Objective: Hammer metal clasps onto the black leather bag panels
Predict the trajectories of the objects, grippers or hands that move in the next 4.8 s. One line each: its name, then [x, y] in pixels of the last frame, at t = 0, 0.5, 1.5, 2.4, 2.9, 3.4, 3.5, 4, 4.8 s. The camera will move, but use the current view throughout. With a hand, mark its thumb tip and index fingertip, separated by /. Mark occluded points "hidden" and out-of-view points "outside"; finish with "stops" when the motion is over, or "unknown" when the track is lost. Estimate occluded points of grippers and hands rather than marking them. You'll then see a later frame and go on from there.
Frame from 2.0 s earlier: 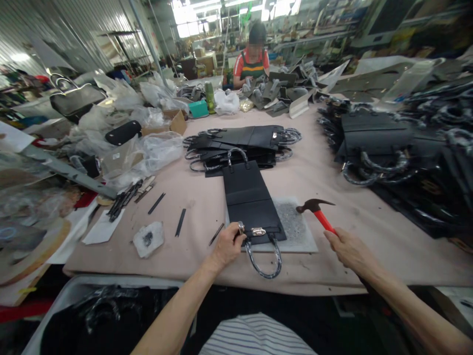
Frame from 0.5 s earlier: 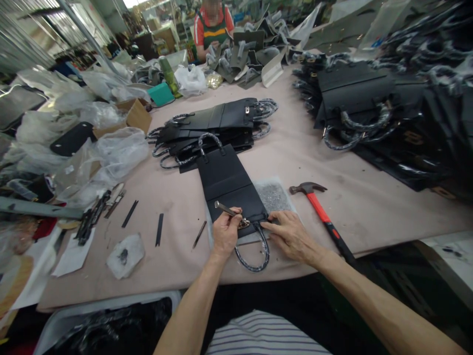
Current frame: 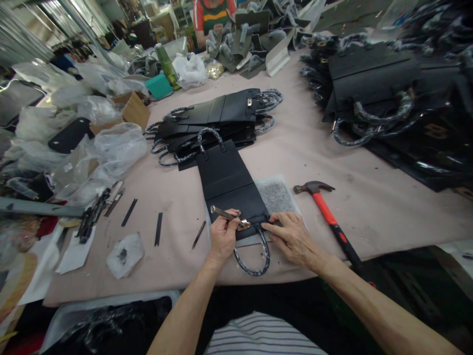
red-handled claw hammer: [327, 213] [327, 213] [327, 213] [328, 212] [327, 211] [331, 220] [332, 213] [334, 193] [328, 197]
silver two-pronged punch: [228, 215] [236, 207] [250, 219] [252, 222] [253, 216] [255, 210] [258, 211] stops
left hand: [237, 217]/[239, 217] [250, 212]/[250, 210] [262, 219]/[264, 216] [261, 220]/[263, 218] [260, 219]/[262, 217] [259, 220]/[264, 216] [260, 220]/[264, 218] stops
right hand: [274, 234]/[262, 226] [276, 234]/[261, 227] [278, 236]/[261, 225] [331, 227]/[329, 217] [326, 225]/[326, 215] [320, 223]/[326, 225] [328, 216]/[330, 225] [346, 226]/[356, 233] [335, 210]/[347, 226]

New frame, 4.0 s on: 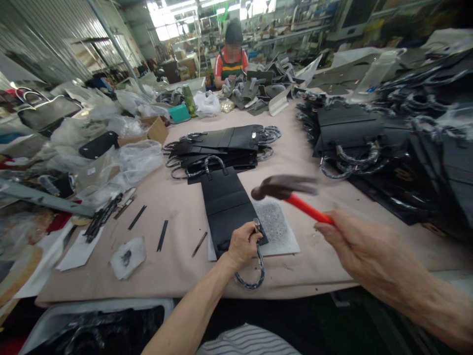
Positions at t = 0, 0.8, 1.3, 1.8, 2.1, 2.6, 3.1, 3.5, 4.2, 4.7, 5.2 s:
red-handled claw hammer: [310, 210] [313, 217] [315, 235] stops
silver two-pronged punch: [256, 226] [259, 228] [256, 227] [193, 206] [189, 214] stops
left hand: [257, 234]/[262, 232] [257, 236]/[262, 235] [257, 234]/[262, 231] [199, 212]/[197, 219] [216, 235]/[216, 231] [226, 248]/[229, 250] [219, 258]/[227, 257] [219, 261]/[229, 254] [216, 251]/[224, 244] [191, 240]/[190, 242] [193, 218]/[189, 218]
right hand: [316, 232]/[326, 241] [317, 227]/[327, 243] [266, 242]/[260, 229] [265, 243]/[259, 231] [259, 239]/[252, 232] [255, 238]/[251, 240] [257, 240]/[253, 243] [263, 243]/[260, 251] [262, 250]/[250, 243] [264, 249]/[252, 240] [259, 248]/[252, 239]

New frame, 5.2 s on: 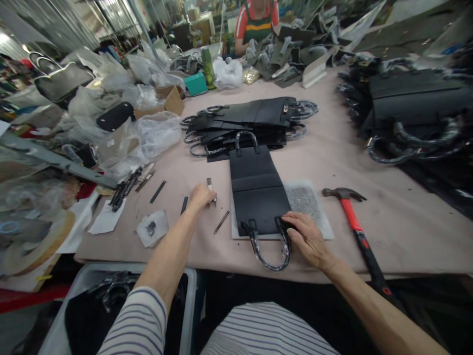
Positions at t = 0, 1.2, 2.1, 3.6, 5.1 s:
silver two-pronged punch: [211, 188] [242, 219] [203, 194] stops
flat black slot punch: [184, 205] hidden [184, 203] [253, 214] [259, 214]
left hand: [214, 196]/[211, 195] [254, 220]/[252, 216] [187, 205]/[181, 205] [257, 218]/[257, 216] [260, 218]/[263, 216]

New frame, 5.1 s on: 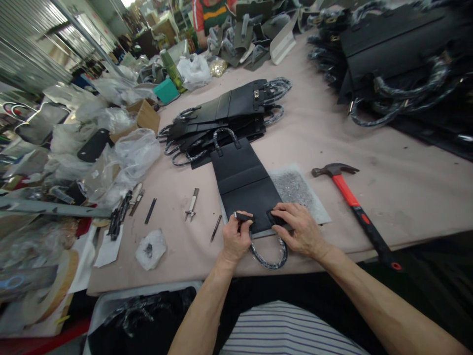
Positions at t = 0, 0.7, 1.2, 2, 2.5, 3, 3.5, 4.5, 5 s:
red-handled claw hammer: [352, 201] [349, 198] [334, 190] [307, 206] [335, 203] stops
flat black slot punch: [243, 217] [248, 219] [250, 218] [250, 214] [247, 217] [249, 225] [248, 217] [252, 217] [253, 213]
left hand: [247, 220]/[250, 217] [252, 223]/[254, 219] [252, 224]/[254, 220] [252, 223]/[255, 219] [254, 222]/[255, 220] [252, 224]/[254, 220] [254, 219]/[257, 216] [256, 219]/[259, 216] [256, 218]/[260, 216]
right hand: [275, 225]/[272, 215] [344, 213]/[355, 205] [330, 201]/[330, 212] [321, 229]/[339, 238] [298, 213]/[294, 199] [270, 225]/[264, 212] [270, 224]/[264, 211] [270, 224]/[265, 211] [286, 216]/[282, 203]

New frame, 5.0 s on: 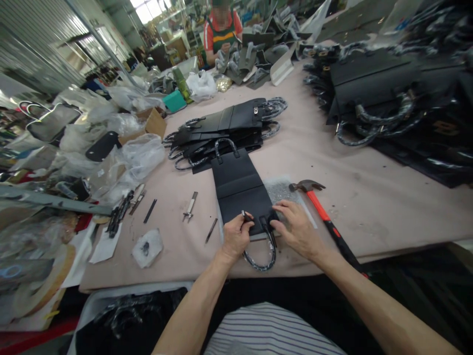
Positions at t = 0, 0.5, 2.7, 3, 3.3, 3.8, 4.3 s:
flat black slot punch: [247, 217] [248, 216] hidden [250, 216] [239, 213] [207, 206] [199, 213]
right hand: [275, 220]/[273, 209] [316, 228]/[320, 229] unknown

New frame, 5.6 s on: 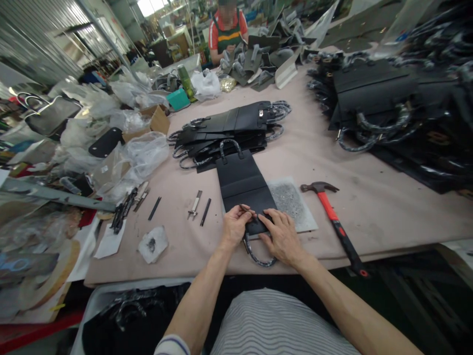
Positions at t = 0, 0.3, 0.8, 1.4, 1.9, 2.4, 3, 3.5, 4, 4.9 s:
red-handled claw hammer: [331, 215] [331, 215] [331, 215] [331, 215] [331, 215] [334, 222] [307, 200] [282, 228] [332, 205] [344, 211]
black leather bag panel with handles: [245, 190] [246, 190] [248, 189] [247, 189] [249, 191] [244, 194] [241, 195] [241, 194] [243, 194] [278, 168]
thin metal hole punch: [248, 210] [248, 213] [248, 215] [249, 216] [251, 216] [254, 217] [254, 217] [253, 221] [253, 220] hidden
left hand: [252, 211]/[248, 210] [251, 213]/[248, 213] [250, 215]/[250, 214] [251, 216]/[251, 215] [253, 219]/[257, 220] stops
right hand: [263, 233]/[259, 218] [263, 233]/[259, 217] [264, 233]/[259, 217] [264, 233]/[260, 217] [301, 217]/[302, 204] [319, 220]/[326, 221] [304, 220]/[313, 229] [296, 231]/[307, 240] [326, 211]/[329, 214] unknown

